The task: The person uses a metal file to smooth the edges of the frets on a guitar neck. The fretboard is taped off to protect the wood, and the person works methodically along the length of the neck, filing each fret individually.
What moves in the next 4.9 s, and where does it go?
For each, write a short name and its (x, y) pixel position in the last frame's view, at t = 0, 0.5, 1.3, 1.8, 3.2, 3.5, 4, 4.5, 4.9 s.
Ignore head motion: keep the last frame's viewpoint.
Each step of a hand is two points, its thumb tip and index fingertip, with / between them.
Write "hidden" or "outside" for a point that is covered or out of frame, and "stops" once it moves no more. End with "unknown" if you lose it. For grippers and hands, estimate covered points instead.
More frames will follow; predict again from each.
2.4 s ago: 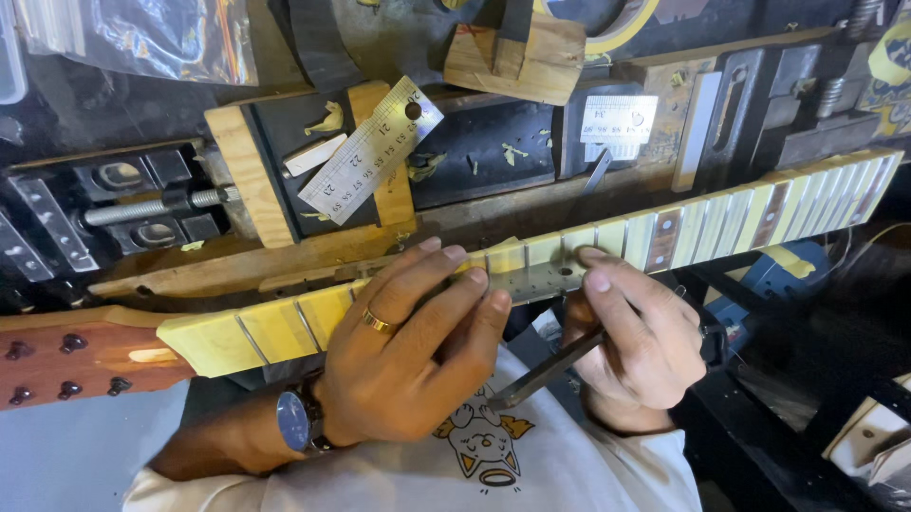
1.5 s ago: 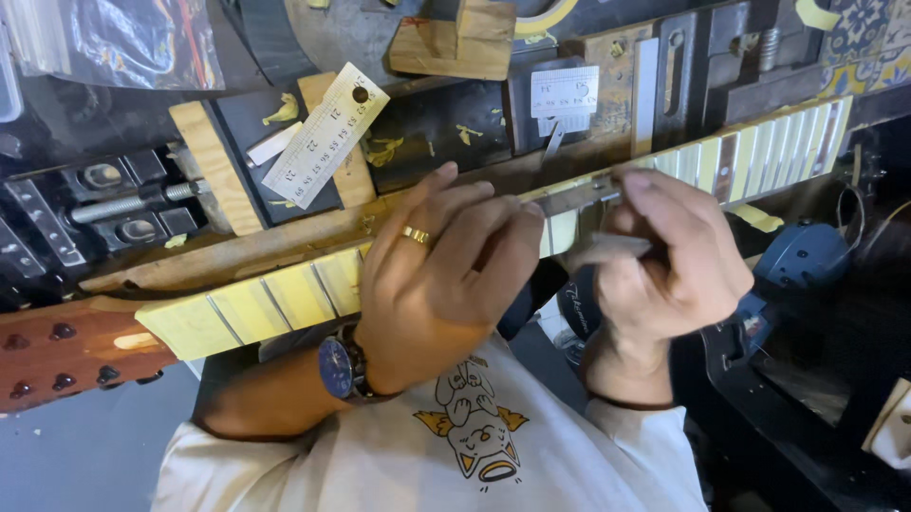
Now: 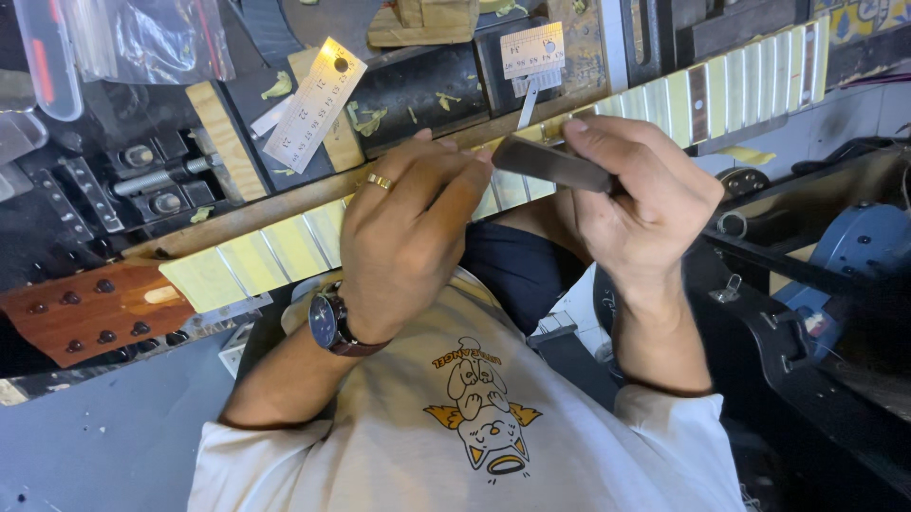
metal fret file with red handle: (562, 168) (558, 188) (563, 239) (569, 255) (561, 246) (544, 250) (542, 248) (556, 227) (543, 230)
small steel fret rocker straightedge: hidden (533, 158) (531, 190) (533, 200) (519, 231) (517, 226) (518, 225) (519, 230) (513, 213)
left hand: (483, 164)/(484, 173) (484, 174)/(487, 179) (489, 204)/(495, 204) (495, 215)/(499, 216) (506, 234)/(494, 241) (507, 242)/(508, 234) (517, 241)/(512, 225) (521, 240)/(501, 236) (496, 232)/(500, 225)
right hand: (580, 157)/(571, 137) (569, 159)/(576, 148) (574, 202)/(582, 180) (572, 200)/(582, 192) (564, 302)/(584, 267) (555, 309)/(563, 281) (563, 314)/(559, 281) (561, 289)/(573, 260) (559, 308)/(558, 267)

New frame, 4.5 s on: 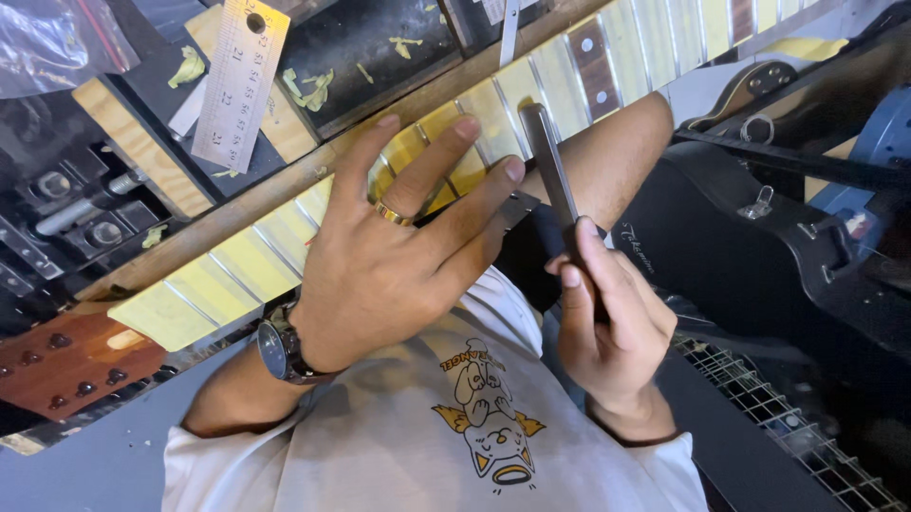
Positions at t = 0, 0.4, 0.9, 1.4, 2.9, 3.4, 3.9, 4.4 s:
metal fret file with red handle: (558, 192) (543, 198) (541, 183) (536, 171) (556, 115) (543, 126) (553, 147) (556, 146)
small steel fret rocker straightedge: (512, 210) (501, 193) (493, 184) hidden hidden hidden (511, 124) (517, 124)
left hand: (517, 225)/(492, 220) (482, 223)/(488, 209) (475, 210)/(473, 205) (471, 214)/(473, 207) (428, 147)/(459, 127) (430, 142)/(466, 124) (441, 167)/(468, 144) (440, 161)/(472, 143)
right hand: (574, 265)/(584, 230) (575, 288)/(567, 243) (582, 282)/(564, 235) (572, 264)/(557, 222) (547, 90)/(541, 73) (568, 82)/(550, 59) (592, 101)/(556, 79) (564, 106)/(563, 84)

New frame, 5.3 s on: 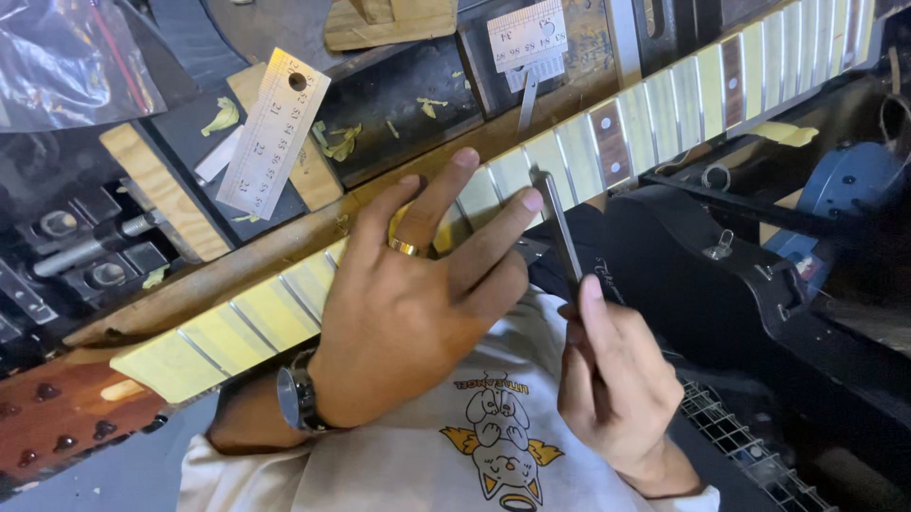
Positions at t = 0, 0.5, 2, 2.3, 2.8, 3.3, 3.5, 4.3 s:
metal fret file with red handle: (562, 239) (547, 197) (556, 165) (557, 169) (553, 164) (572, 210) (577, 202) (588, 226)
small steel fret rocker straightedge: hidden hidden (544, 156) (547, 155) (548, 156) (553, 183) (552, 181) (558, 199)
left hand: (503, 261)/(500, 274) (498, 256)/(499, 264) (445, 194)/(501, 175) (453, 190)/(494, 183) (462, 192)/(493, 194) (500, 209)/(506, 222) (500, 204)/(507, 222) (505, 223)/(520, 228)
right hand: (585, 326)/(590, 284) (581, 284)/(568, 245) (578, 142)/(595, 125) (578, 143)/(597, 128) (580, 144)/(592, 132) (590, 169)/(603, 158) (598, 170)/(605, 153) (597, 183)/(610, 173)

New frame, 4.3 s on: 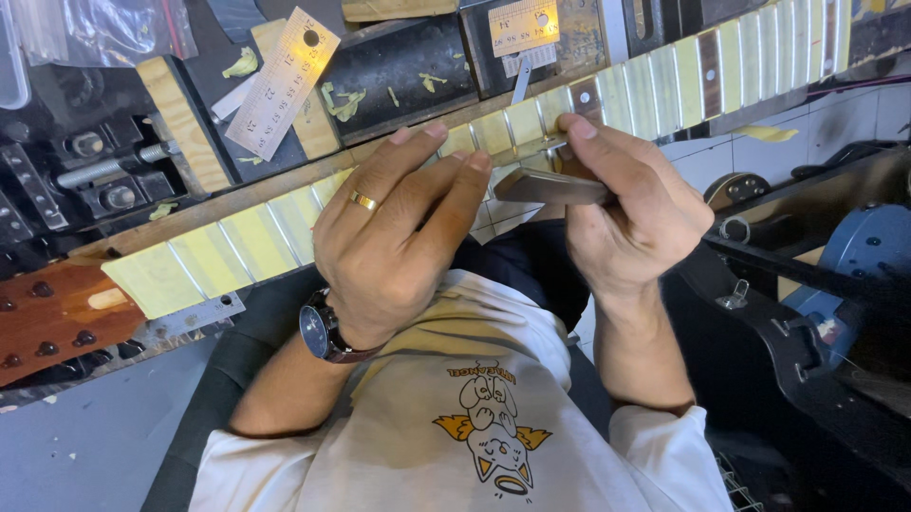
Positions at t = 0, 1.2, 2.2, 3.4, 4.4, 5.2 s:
metal fret file with red handle: (558, 189) (597, 255) (588, 75) (589, 158) (600, 202) (615, 233)
small steel fret rocker straightedge: (525, 151) (535, 186) (544, 98) (568, 125) (561, 162) (568, 183)
left hand: (469, 162)/(483, 167) (492, 207)/(494, 204) (437, 142)/(505, 108) (514, 133)/(515, 149) (518, 163)/(526, 178) (522, 193)/(526, 201)
right hand: (569, 148)/(579, 134) (571, 181)/(587, 176) (619, 79)/(601, 73) (610, 129)/(608, 110) (603, 156)/(616, 141) (606, 161)/(617, 163)

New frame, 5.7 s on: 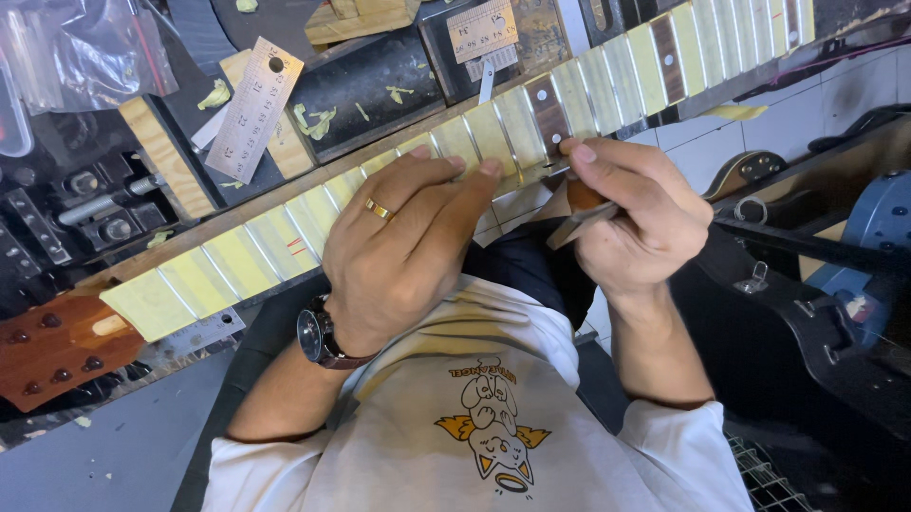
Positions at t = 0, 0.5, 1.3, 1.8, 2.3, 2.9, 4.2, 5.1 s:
metal fret file with red handle: (587, 222) (561, 214) (531, 170) (532, 174) (537, 195) (561, 195) (544, 208) (580, 92)
small steel fret rocker straightedge: (530, 176) (516, 221) (509, 205) (508, 198) (508, 201) (511, 215) (507, 200) (500, 100)
left hand: (470, 189)/(493, 172) (480, 211)/(479, 232) (494, 199)/(491, 207) (497, 202)/(483, 211) (495, 198)/(489, 208) (481, 201)/(476, 229) (494, 195)/(474, 220) (435, 114)/(466, 115)
right hand: (580, 157)/(579, 158) (583, 289)/(593, 244) (576, 272)/(549, 222) (566, 270)/(550, 230) (573, 284)/(552, 245) (581, 269)/(594, 229) (566, 300)/(557, 262) (578, 92)/(590, 72)

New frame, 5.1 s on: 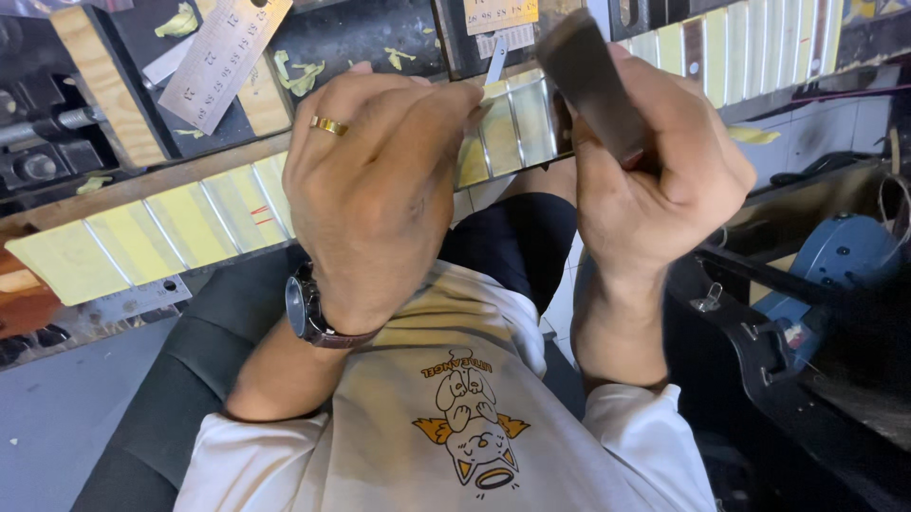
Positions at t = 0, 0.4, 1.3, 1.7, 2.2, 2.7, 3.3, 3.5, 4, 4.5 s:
metal fret file with red handle: (598, 94) (564, 97) (541, 119) (536, 88) (561, 161) (568, 170) (594, 212) (599, 224) (611, 240) (621, 238)
small steel fret rocker straightedge: (512, 88) (516, 85) (525, 78) (534, 61) (532, 112) (535, 115) (532, 148) (530, 148) (537, 165) (535, 165)
left hand: (439, 92)/(475, 99) (455, 85)/(473, 85) (452, 88)/(471, 94) (445, 83)/(468, 97) (477, 117)/(487, 120) (474, 123)/(486, 129) (477, 159)/(482, 162) (476, 150)/(477, 164) (468, 173)/(493, 176) (473, 180)/(487, 182)
right hand: (595, 94)/(613, 73) (576, 70)/(594, 57) (576, 62)/(580, 65) (573, 56)/(576, 59) (581, 113)/(594, 97) (581, 115)/(587, 106) (586, 129)/(591, 131) (582, 126)/(591, 132) (581, 173)/(593, 156) (586, 154)/(594, 158)

